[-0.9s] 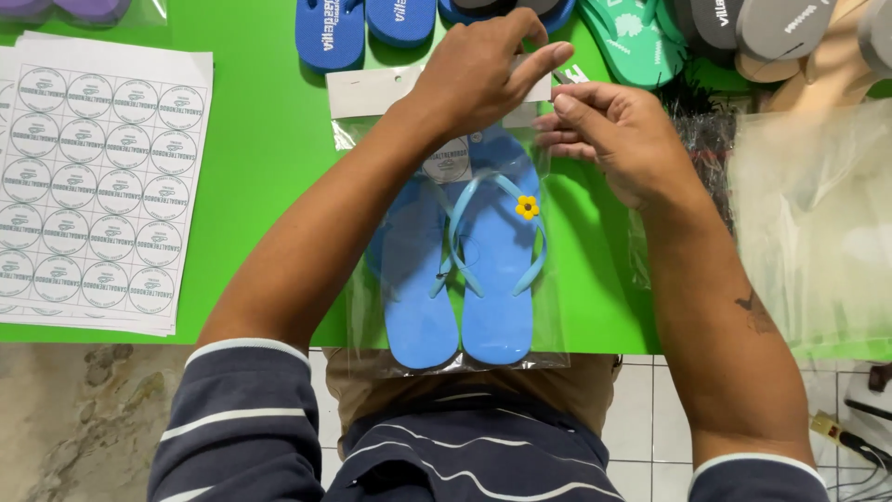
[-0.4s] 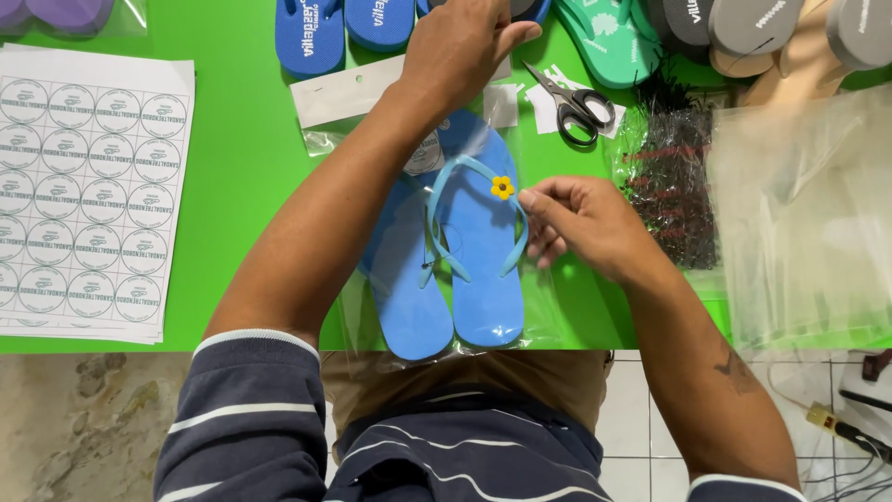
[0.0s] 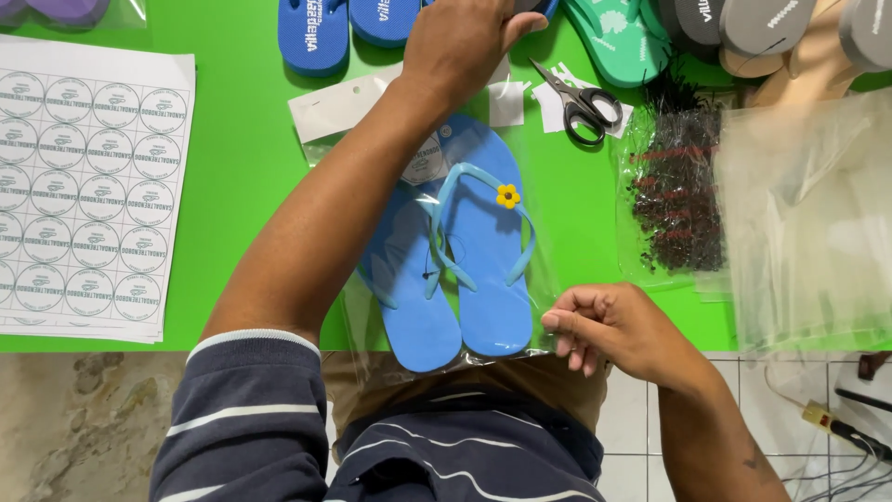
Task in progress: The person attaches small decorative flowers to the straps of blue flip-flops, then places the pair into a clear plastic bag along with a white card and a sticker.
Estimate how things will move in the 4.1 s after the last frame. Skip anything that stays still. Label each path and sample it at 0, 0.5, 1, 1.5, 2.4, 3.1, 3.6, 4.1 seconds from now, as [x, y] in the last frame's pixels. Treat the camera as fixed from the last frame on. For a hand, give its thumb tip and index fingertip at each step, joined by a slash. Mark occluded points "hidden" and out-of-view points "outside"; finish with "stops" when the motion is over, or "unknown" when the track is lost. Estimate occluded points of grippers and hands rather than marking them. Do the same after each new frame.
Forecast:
blue flip-flops in clear bag with white header card: [436, 224] [436, 224] [439, 227] [451, 214] stops
left hand: [542, 17]/[506, 19] [420, 1]/[413, 24] [343, 119]/[320, 127] [371, 72]/[375, 87] [393, 89]/[383, 93] [369, 84]/[368, 96] [383, 87]/[382, 94] [355, 70]/[369, 92]
right hand: [543, 321]/[552, 343] [586, 263]/[586, 280] [521, 95]/[534, 74] [502, 90]/[513, 84] [515, 93]/[524, 99] [533, 86]/[533, 97] [532, 82]/[527, 101] [522, 80]/[516, 100]

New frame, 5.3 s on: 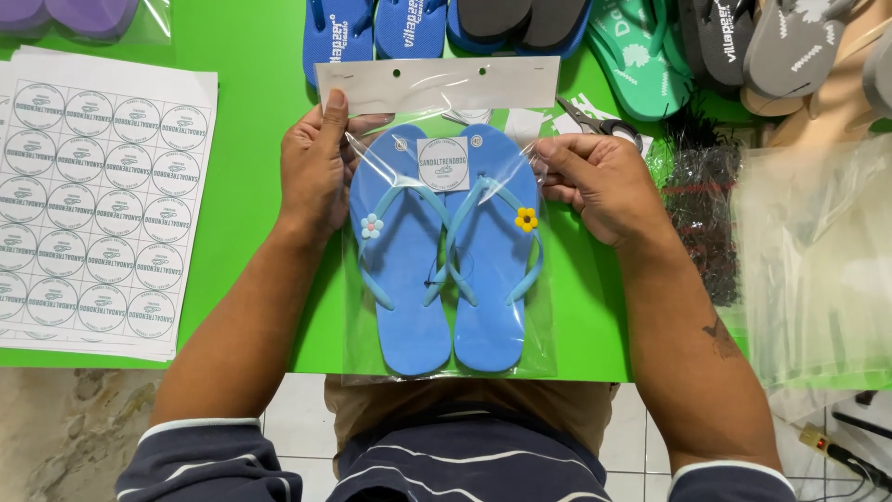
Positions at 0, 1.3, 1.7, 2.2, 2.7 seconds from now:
blue flip-flops in clear bag with white header card: [446, 220] [464, 243] [459, 248] [434, 273] [431, 265]
left hand: [343, 94]/[370, 102] [288, 315]/[306, 320] [428, 410]/[455, 404] [435, 399]/[416, 367] [419, 385]/[396, 347]
right hand: [541, 148]/[529, 150] [557, 129]/[538, 117] [553, 133]/[535, 125] [524, 158]/[505, 159] [532, 155]/[511, 162]

